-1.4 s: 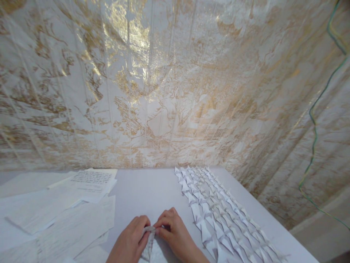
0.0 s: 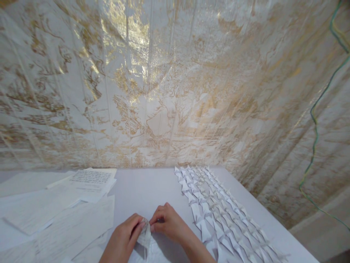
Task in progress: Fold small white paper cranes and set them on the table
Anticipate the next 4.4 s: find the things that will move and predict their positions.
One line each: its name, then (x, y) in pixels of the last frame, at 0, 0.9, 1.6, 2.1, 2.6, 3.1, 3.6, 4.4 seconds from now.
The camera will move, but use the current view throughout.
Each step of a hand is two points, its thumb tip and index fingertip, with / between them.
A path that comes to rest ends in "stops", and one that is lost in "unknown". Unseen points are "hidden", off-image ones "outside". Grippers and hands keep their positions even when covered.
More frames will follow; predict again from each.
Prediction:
partly folded white paper crane: (145, 238) (145, 231) (144, 232) (145, 220) (142, 223) (144, 229) (147, 226) (145, 230)
left hand: (146, 222)/(144, 234) (142, 229)/(144, 231) (148, 225)/(145, 237) (148, 219)/(147, 214) (151, 224)/(147, 218) (152, 232)/(151, 223) (150, 223)/(150, 227) (146, 219)/(143, 235)
right hand: (150, 231)/(146, 229) (146, 233)/(146, 231) (145, 234)/(146, 232) (151, 216)/(152, 217) (148, 224)/(147, 221) (151, 223)/(140, 226) (150, 224)/(142, 220) (144, 216)/(144, 224)

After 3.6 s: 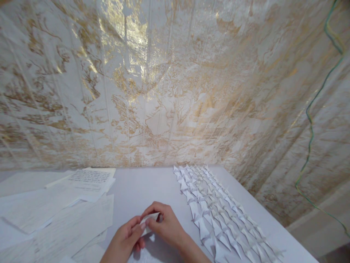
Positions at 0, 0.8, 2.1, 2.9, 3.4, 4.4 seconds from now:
partly folded white paper crane: (147, 224) (144, 228) (140, 226) (140, 222) (141, 221) (143, 222)
left hand: (149, 221)/(149, 226) (145, 218)/(143, 234) (145, 217)/(142, 222) (146, 217)/(144, 226) (144, 219)/(143, 228) (151, 224)/(149, 225)
right hand: (150, 222)/(141, 218) (143, 215)/(144, 223) (142, 224)/(141, 217) (146, 214)/(148, 215) (138, 225)/(147, 221) (144, 215)/(150, 219)

